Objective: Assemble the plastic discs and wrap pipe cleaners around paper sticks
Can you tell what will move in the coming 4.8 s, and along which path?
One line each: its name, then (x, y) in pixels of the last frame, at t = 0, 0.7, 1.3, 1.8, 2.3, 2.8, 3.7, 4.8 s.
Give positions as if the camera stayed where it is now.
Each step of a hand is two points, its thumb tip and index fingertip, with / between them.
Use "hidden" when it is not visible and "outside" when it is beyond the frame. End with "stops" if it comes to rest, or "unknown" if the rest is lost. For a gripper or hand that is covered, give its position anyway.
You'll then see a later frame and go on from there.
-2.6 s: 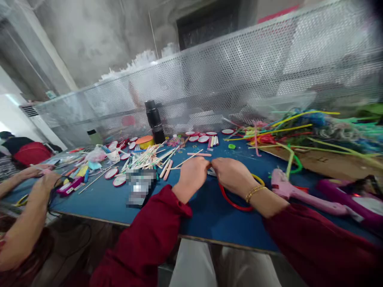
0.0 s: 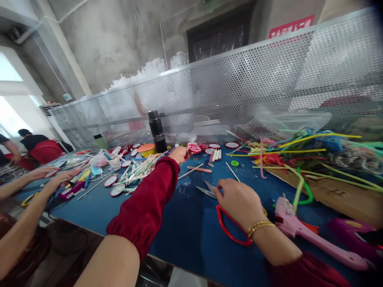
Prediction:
white plastic disc with red rim: (194, 148) (188, 153) (204, 184) (203, 188) (202, 188) (203, 188) (203, 188) (199, 182)
left hand: (192, 149)/(193, 151) (191, 158)/(190, 160) (204, 180)/(199, 172) (200, 177)/(199, 187) (178, 170)/(179, 170) (191, 161)/(191, 161) (194, 166)/(195, 165) (198, 174)/(197, 175)
right hand: (217, 187)/(221, 191) (222, 188)/(226, 186) (210, 174)/(209, 180) (205, 179)/(207, 185) (207, 184)/(206, 182) (207, 186)/(206, 181) (207, 186)/(206, 182) (203, 174)/(207, 165)

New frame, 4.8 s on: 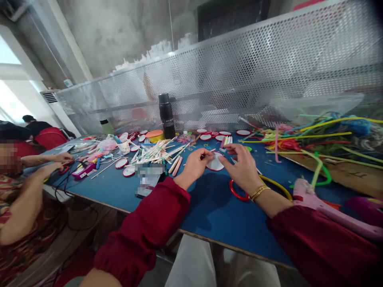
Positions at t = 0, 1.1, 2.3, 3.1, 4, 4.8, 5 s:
white plastic disc with red rim: (215, 162) (207, 153) (217, 161) (213, 162) (220, 157) stops
left hand: (212, 156)/(212, 157) (198, 150)/(199, 146) (210, 155)/(218, 153) (212, 155)/(213, 151) (223, 168)/(221, 147) (224, 172)/(219, 149) (224, 175)/(218, 149)
right hand: (219, 155)/(223, 147) (213, 161)/(217, 166) (224, 151)/(227, 155) (217, 157)/(216, 159) (219, 158)/(221, 149) stops

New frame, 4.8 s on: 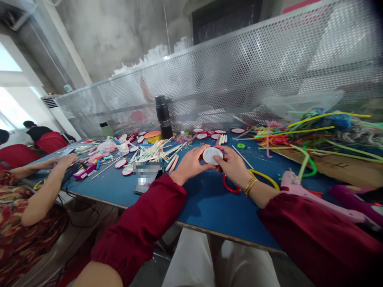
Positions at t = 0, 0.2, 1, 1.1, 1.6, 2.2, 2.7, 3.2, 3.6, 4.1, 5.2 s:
white plastic disc with red rim: (212, 155) (212, 155) (212, 157) (212, 157) (211, 157) (210, 157) (210, 156) (210, 156) (210, 157) (211, 157) (209, 163)
left hand: (217, 168)/(212, 147) (218, 170)/(212, 147) (212, 166)/(212, 148) (212, 167)/(212, 148) (213, 168)/(211, 149) (213, 169)/(211, 149) (213, 169)/(211, 147) (211, 165)/(210, 149) (211, 167)/(210, 150) (211, 166)/(211, 149) (208, 154)/(205, 156)
right hand: (212, 157)/(212, 148) (212, 156)/(213, 149) (212, 158)/(212, 151) (211, 158)/(212, 152) (210, 158)/(210, 152) (211, 158)/(210, 152) (210, 158)/(210, 151) (213, 155)/(209, 153) (214, 156)/(209, 153) (215, 155)/(210, 154) (210, 157)/(207, 159)

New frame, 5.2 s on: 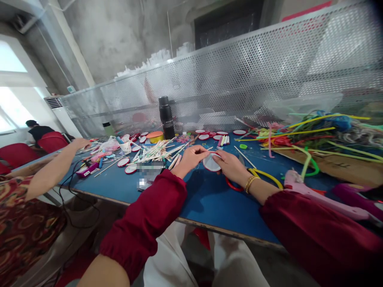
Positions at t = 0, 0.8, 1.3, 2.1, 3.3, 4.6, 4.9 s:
left hand: (211, 153)/(208, 155) (221, 165)/(217, 149) (219, 173)/(221, 152) (217, 160)/(214, 157) (211, 149)/(212, 148) (209, 149)/(206, 152) (211, 147)/(210, 148)

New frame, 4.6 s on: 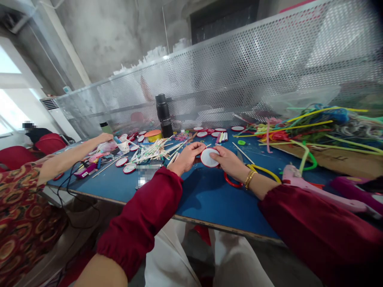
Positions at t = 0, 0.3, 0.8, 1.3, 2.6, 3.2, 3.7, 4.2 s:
left hand: (207, 146)/(204, 149) (209, 144)/(208, 145) (210, 149)/(211, 146) (219, 165)/(216, 143) (222, 168)/(214, 140) (210, 147)/(210, 147) (209, 146)/(208, 146) (217, 159)/(212, 152)
right hand: (209, 154)/(210, 155) (211, 153)/(211, 154) (211, 153)/(211, 154) (215, 150)/(214, 151) (215, 151)/(214, 152) (211, 153)/(211, 154) (211, 153)/(211, 154) (216, 148)/(216, 149)

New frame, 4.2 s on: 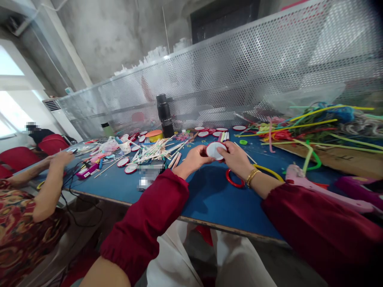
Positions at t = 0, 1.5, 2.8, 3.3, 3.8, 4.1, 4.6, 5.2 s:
white plastic disc with red rim: (215, 151) (209, 168) stops
left hand: (219, 159)/(213, 152) (201, 148)/(203, 153) unknown
right hand: (217, 148)/(217, 149) (214, 159)/(213, 162) (217, 159)/(213, 162) (216, 160)/(213, 164) (216, 153)/(214, 155) (217, 145)/(217, 148) (216, 149)/(218, 153) (210, 156)/(218, 160)

